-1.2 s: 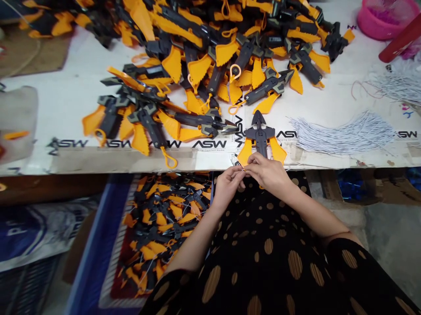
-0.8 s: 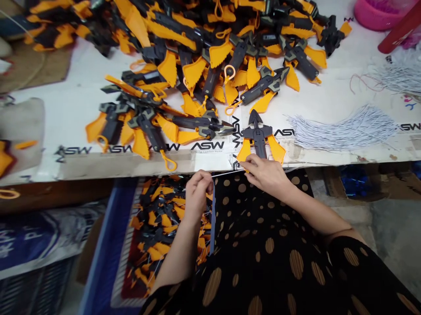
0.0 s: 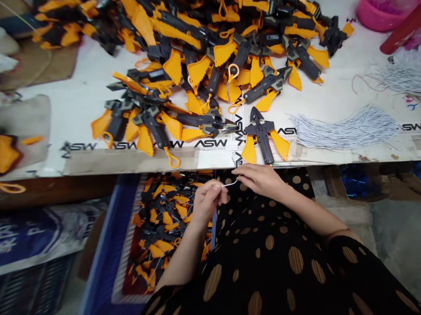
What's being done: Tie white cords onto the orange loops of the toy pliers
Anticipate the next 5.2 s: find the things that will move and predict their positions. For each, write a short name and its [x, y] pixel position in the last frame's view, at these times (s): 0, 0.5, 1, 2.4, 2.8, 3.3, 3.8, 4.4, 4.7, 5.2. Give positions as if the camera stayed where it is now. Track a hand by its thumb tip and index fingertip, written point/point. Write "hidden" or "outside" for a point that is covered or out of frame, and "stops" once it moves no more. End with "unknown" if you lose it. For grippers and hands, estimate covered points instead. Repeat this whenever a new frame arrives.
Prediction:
white cord: [230, 184] [236, 175] [244, 176] [248, 176] [243, 180] [246, 180] [254, 176] [288, 177] [280, 157] [261, 184]
left hand: [218, 183]/[222, 191] [234, 182]/[236, 178] [244, 181]/[242, 181] [242, 180]/[245, 180] [240, 182]/[240, 182] [242, 181]/[244, 179] [243, 180]/[244, 172] [275, 172]/[275, 161] [284, 163]/[284, 155] [278, 157]/[277, 157]
right hand: [238, 177]/[232, 174] [236, 180]/[237, 179] [243, 177]/[245, 180] [248, 179]/[249, 182] [245, 181]/[244, 183] [247, 181]/[248, 184] [283, 173]/[276, 168] [298, 183]/[292, 181] [266, 191]/[258, 190] [281, 183]/[275, 179]

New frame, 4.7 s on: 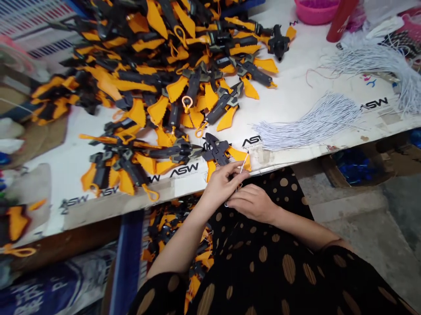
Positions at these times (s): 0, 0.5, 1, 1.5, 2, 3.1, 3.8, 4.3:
white cord: [242, 168] [229, 199] [232, 198] [237, 195] [236, 198] [255, 182] [272, 153] [247, 178]
left hand: [246, 174]/[247, 165] [241, 169]/[243, 168] [246, 168]/[245, 168] [250, 162]/[249, 165] [244, 166]/[243, 169] [247, 164]/[247, 167] [243, 157]/[248, 148] [244, 178]/[246, 179]
right hand: [232, 206]/[226, 206] [250, 193]/[244, 190] [260, 170]/[254, 166] [256, 165]/[252, 163] [255, 165]/[252, 163] [254, 165]/[251, 163] [312, 145]/[312, 152] [249, 178]/[249, 177]

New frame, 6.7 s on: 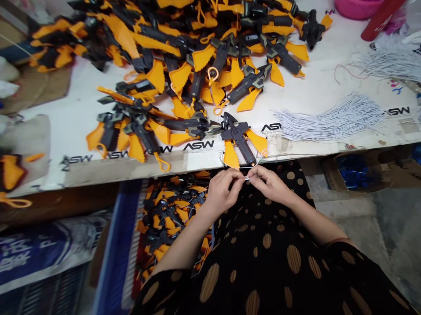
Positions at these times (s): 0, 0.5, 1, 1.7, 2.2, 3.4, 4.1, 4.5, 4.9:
black and orange toy pliers: [237, 136] [237, 136] [240, 136] [190, 188] hidden hidden hidden hidden hidden
white cord: [254, 168] [257, 162] [262, 158] [208, 208] hidden hidden hidden hidden hidden
white cord: hidden hidden hidden hidden [268, 157] [270, 161] [256, 165] [254, 168] [252, 168]
left hand: [242, 179]/[243, 180] [246, 178]/[248, 176] [248, 161]/[248, 154] [198, 205]/[184, 192] [195, 153]/[185, 136] [235, 141]/[235, 137] [249, 171]/[246, 171] stops
right hand: [248, 179]/[247, 180] [249, 176]/[252, 179] [274, 166]/[273, 164] [301, 140]/[297, 138] [279, 151]/[278, 151] [267, 162]/[264, 163] [254, 167]/[251, 167] [253, 169]/[251, 170] [254, 169]/[252, 170]

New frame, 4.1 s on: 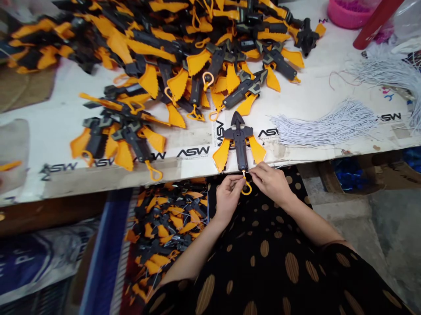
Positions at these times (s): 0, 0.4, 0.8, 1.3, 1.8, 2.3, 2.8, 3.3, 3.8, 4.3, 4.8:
white cord: [253, 171] [251, 175] [249, 175] [250, 175] [250, 176] [248, 175] [249, 176] [249, 175] [247, 176] [269, 171] [246, 174]

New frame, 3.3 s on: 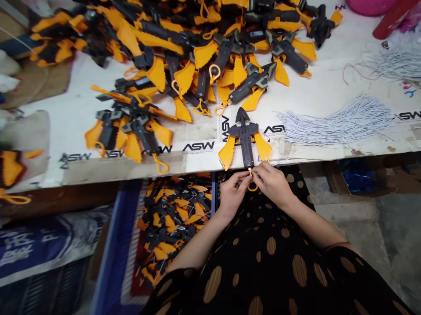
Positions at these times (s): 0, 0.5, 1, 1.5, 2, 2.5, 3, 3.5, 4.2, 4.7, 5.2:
white cord: [253, 172] [251, 173] [274, 169] [250, 171] [235, 172] [223, 180] [229, 167] [229, 167] [228, 165] [207, 174] [218, 180]
left hand: [251, 177]/[250, 173] [249, 178]/[248, 172] [248, 176]/[247, 171] [245, 170]/[246, 173] [220, 172]/[224, 176] [218, 178]/[223, 183] [229, 169]/[230, 163] [230, 169]/[231, 164] [231, 167]/[233, 167] [188, 182]/[191, 184] [214, 186]/[219, 182]
right hand: [254, 173]/[252, 175] [252, 173]/[250, 176] [253, 172]/[248, 172] [252, 172]/[248, 169] [250, 172]/[246, 162] [226, 180]/[221, 180] [236, 165]/[239, 166] [230, 168]/[234, 167] [229, 169]/[231, 164] [234, 168]/[230, 164] [221, 186]/[220, 184]

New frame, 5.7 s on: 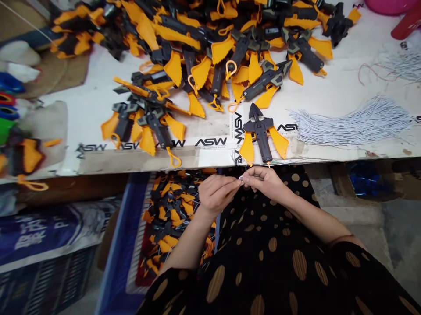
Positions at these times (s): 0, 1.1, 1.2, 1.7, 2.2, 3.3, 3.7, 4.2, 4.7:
black and orange toy pliers: [260, 131] [260, 131] [260, 131] [260, 131] [260, 131] [261, 132] [252, 133] stops
white cord: [242, 178] [245, 174] [245, 175] [244, 178] [243, 177] [272, 169] [283, 166] [265, 170] [253, 185]
left hand: [239, 184]/[240, 184] [239, 180]/[240, 183] [239, 181]/[240, 184] [238, 181]/[241, 181] [239, 181]/[239, 176] [274, 180]/[276, 164] [264, 178]/[266, 161] [276, 163]/[275, 160] [272, 158]/[270, 159]
right hand: [239, 179]/[241, 181] [244, 180]/[244, 182] [244, 182]/[245, 184] [244, 180]/[244, 182] [246, 178]/[248, 180] [271, 170]/[266, 169] [304, 167]/[300, 167] [250, 196]/[245, 194] [285, 171]/[279, 165]

